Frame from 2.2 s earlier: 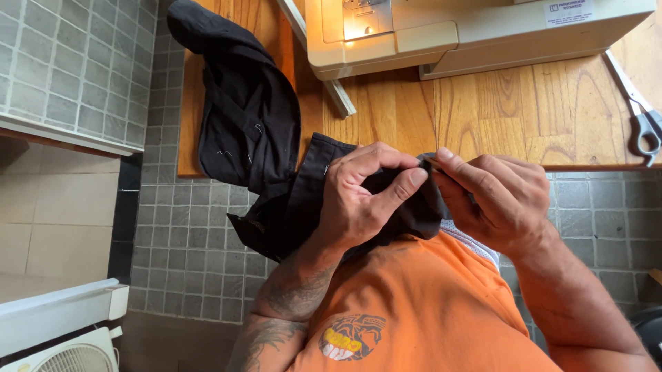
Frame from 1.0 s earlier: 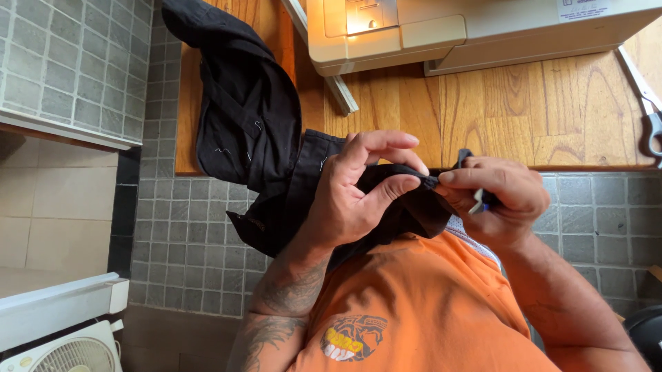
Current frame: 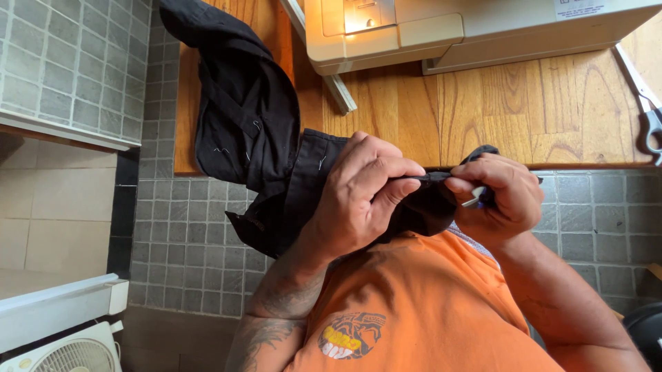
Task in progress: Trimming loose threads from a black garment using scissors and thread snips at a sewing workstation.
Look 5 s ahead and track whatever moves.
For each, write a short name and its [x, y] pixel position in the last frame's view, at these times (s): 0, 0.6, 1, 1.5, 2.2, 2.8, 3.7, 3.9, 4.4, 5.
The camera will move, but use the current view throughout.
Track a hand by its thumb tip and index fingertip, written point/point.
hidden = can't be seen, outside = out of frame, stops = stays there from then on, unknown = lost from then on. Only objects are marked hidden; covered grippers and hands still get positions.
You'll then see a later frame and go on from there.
blue-handled thread snips: [477, 197] [481, 182] [477, 197] [470, 158] [438, 179] [443, 176] [438, 173] stops
left hand: [413, 182]/[418, 170] [408, 182]/[421, 184] [420, 181]/[417, 172] [418, 177]/[419, 174] [413, 166]/[414, 156] [418, 161]/[420, 158] [409, 153]/[413, 151] [408, 156]/[413, 153] [409, 157]/[414, 156] [408, 152]/[415, 155]
right hand: [455, 175]/[463, 175] [448, 174]/[444, 178] [438, 179]/[443, 171] [434, 162]/[439, 166] [444, 195]/[433, 177] [437, 187]/[445, 166] [432, 183]/[441, 168] [432, 182]/[437, 172] [434, 182]/[437, 177] [429, 183]/[437, 176]

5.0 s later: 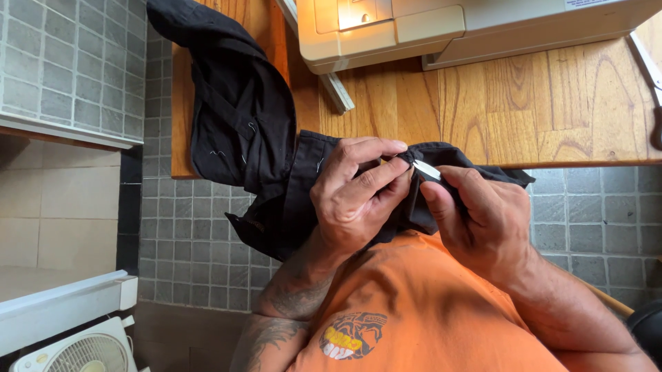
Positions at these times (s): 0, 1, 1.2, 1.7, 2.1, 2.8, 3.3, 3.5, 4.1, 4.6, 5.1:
blue-handled thread snips: [435, 176] [426, 174] [436, 172] [464, 169] [480, 182] [490, 165] [482, 192] [483, 204] [475, 235] [459, 232] [469, 247]
left hand: [406, 158]/[414, 162] [406, 174]/[407, 171] [394, 166]/[398, 169] [396, 172]/[401, 186] [408, 173]/[406, 169] [418, 191]/[419, 182] [417, 187]/[420, 177] [415, 189]/[423, 179] [411, 191]/[410, 191] [409, 200]/[413, 197] [422, 196]/[428, 186]
right hand: [430, 188]/[439, 179] [444, 173]/[426, 207] [452, 174]/[434, 196] [432, 180]/[429, 180] [438, 185]/[442, 179] [453, 183]/[453, 182] [432, 191]/[451, 181] [436, 190]/[456, 189] [443, 205]/[449, 196] [437, 202]/[437, 190] [454, 208]/[456, 198]

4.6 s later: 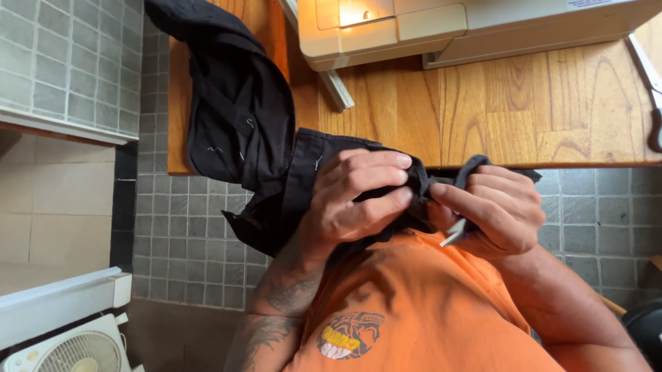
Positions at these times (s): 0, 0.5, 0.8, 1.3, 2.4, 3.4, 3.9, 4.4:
black garment: [291, 183] [288, 182] [287, 181] [291, 185] [289, 180] [283, 184] [287, 185] [278, 190]
blue-handled thread snips: [458, 230] [468, 246] [463, 244] [478, 187] [440, 190] [448, 219] [448, 239] [434, 227]
left hand: [409, 198]/[413, 195] [422, 194]/[428, 183] [397, 185]/[418, 182] [416, 189]/[416, 188] [402, 185]/[413, 177] [379, 152]/[401, 149] [395, 208]/[392, 171] [393, 193]/[393, 148]
right hand: [437, 200]/[437, 188] [454, 206]/[455, 196] [449, 205]/[450, 193] [439, 181]/[447, 177] [451, 204]/[449, 195] [416, 207]/[439, 198] [413, 214]/[432, 215] [419, 238]/[424, 210]

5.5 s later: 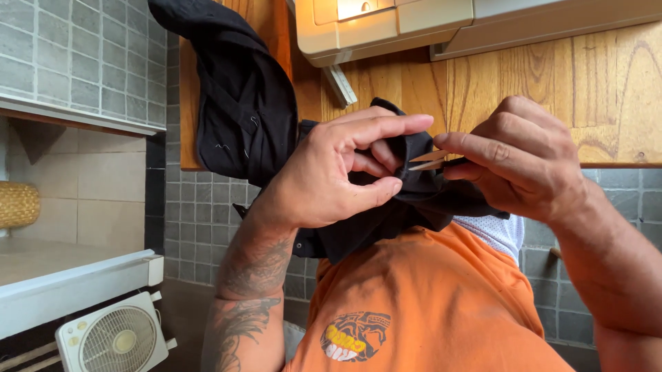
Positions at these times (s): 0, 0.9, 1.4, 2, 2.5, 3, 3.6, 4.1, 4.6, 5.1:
black garment: [274, 163] [275, 162] [288, 182] [270, 189] [277, 186] [285, 184] [282, 186] [283, 184] [282, 184] [276, 184]
blue-handled thread snips: [447, 159] [500, 123] [481, 130] [468, 172] [479, 153] [480, 134] [460, 159] [477, 164] [440, 217] [435, 217]
left hand: [399, 185]/[427, 123] [402, 188]/[439, 116] [417, 165]/[403, 155] [400, 187]/[385, 183] [392, 174]/[384, 161] [393, 147]/[390, 146] [382, 139]/[387, 141] [397, 156]/[397, 153] [392, 147]/[396, 144] [377, 155]/[380, 167]
right hand: [448, 170]/[440, 137] [450, 164]/[453, 99] [434, 139]/[446, 136] [418, 185]/[408, 164] [424, 156]/[443, 154] [423, 148]/[431, 136] [412, 168]/[419, 166] [421, 156]/[430, 149] [414, 165]/[420, 160] [424, 171]/[425, 169]

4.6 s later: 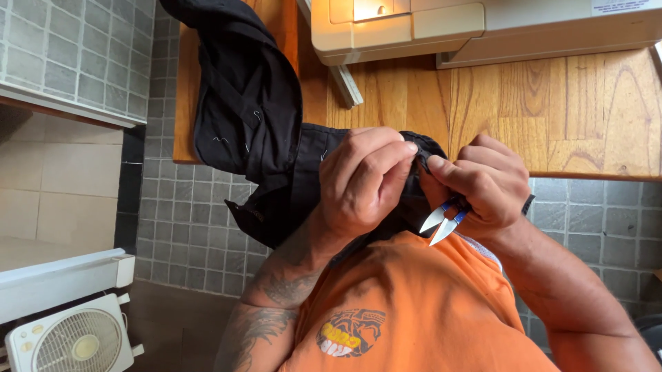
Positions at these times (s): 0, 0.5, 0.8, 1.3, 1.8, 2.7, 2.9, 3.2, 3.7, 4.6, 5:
black garment: [295, 177] [290, 176] [287, 177] [288, 179] [290, 184] [291, 186] [290, 188] [289, 192] [288, 196] [290, 192] [292, 189]
blue-handled thread snips: [449, 216] [445, 216] [441, 230] [455, 218] [478, 190] [474, 168] [476, 149] [473, 176] [457, 188] [493, 154] [497, 141]
left hand: [411, 145]/[416, 142] [401, 151]/[401, 163] [397, 160]/[403, 163] [391, 195]/[408, 182] [420, 174]/[416, 164] [418, 144]/[420, 142] [423, 154]/[421, 153] [424, 166]/[421, 161] [428, 152]/[431, 148] [425, 141]/[426, 137] [425, 153]/[433, 149]
right hand: [426, 165]/[432, 160] [436, 171]/[437, 169] [434, 185]/[436, 179] [428, 177]/[432, 165] [434, 163]/[441, 163] [427, 154]/[428, 155] [419, 156]/[424, 144] [426, 164]/[430, 148] [436, 146]/[447, 148] [437, 138]/[440, 133] [436, 155]/[443, 138]

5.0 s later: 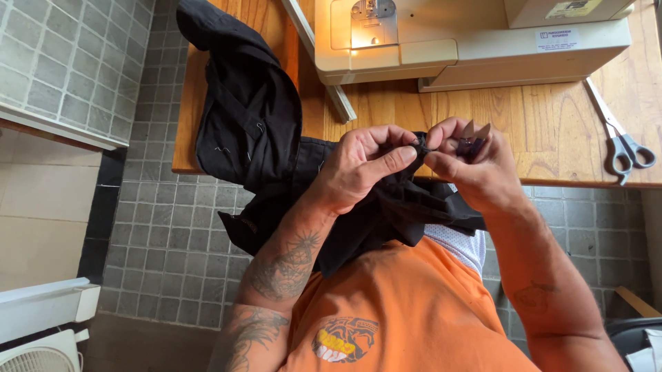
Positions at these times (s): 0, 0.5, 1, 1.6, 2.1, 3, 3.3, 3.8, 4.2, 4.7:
black garment: [293, 187] [292, 186] [291, 184] [269, 167] [285, 178] [292, 178] [295, 180] [293, 182] [294, 183] [299, 179]
blue-handled thread snips: [471, 144] [468, 155] [452, 179] [460, 168] [464, 169] [500, 172] [500, 198] [486, 156] [491, 137] [482, 140]
left hand: [413, 151]/[419, 149] [405, 154]/[410, 155] [404, 162]/[396, 158] [405, 186]/[428, 160] [418, 193]/[426, 151] [419, 150]/[419, 149] [423, 153]/[415, 157] [422, 172]/[416, 169] [427, 163]/[427, 153] [424, 160]/[429, 161]
right hand: [420, 157]/[426, 143] [426, 145]/[435, 140] [424, 145]/[438, 144] [424, 145]/[434, 143] [433, 149]/[441, 149] [467, 157]/[466, 179] [445, 164]/[451, 149] [455, 146]/[454, 155] [459, 143]/[449, 144] [454, 126]/[455, 138]

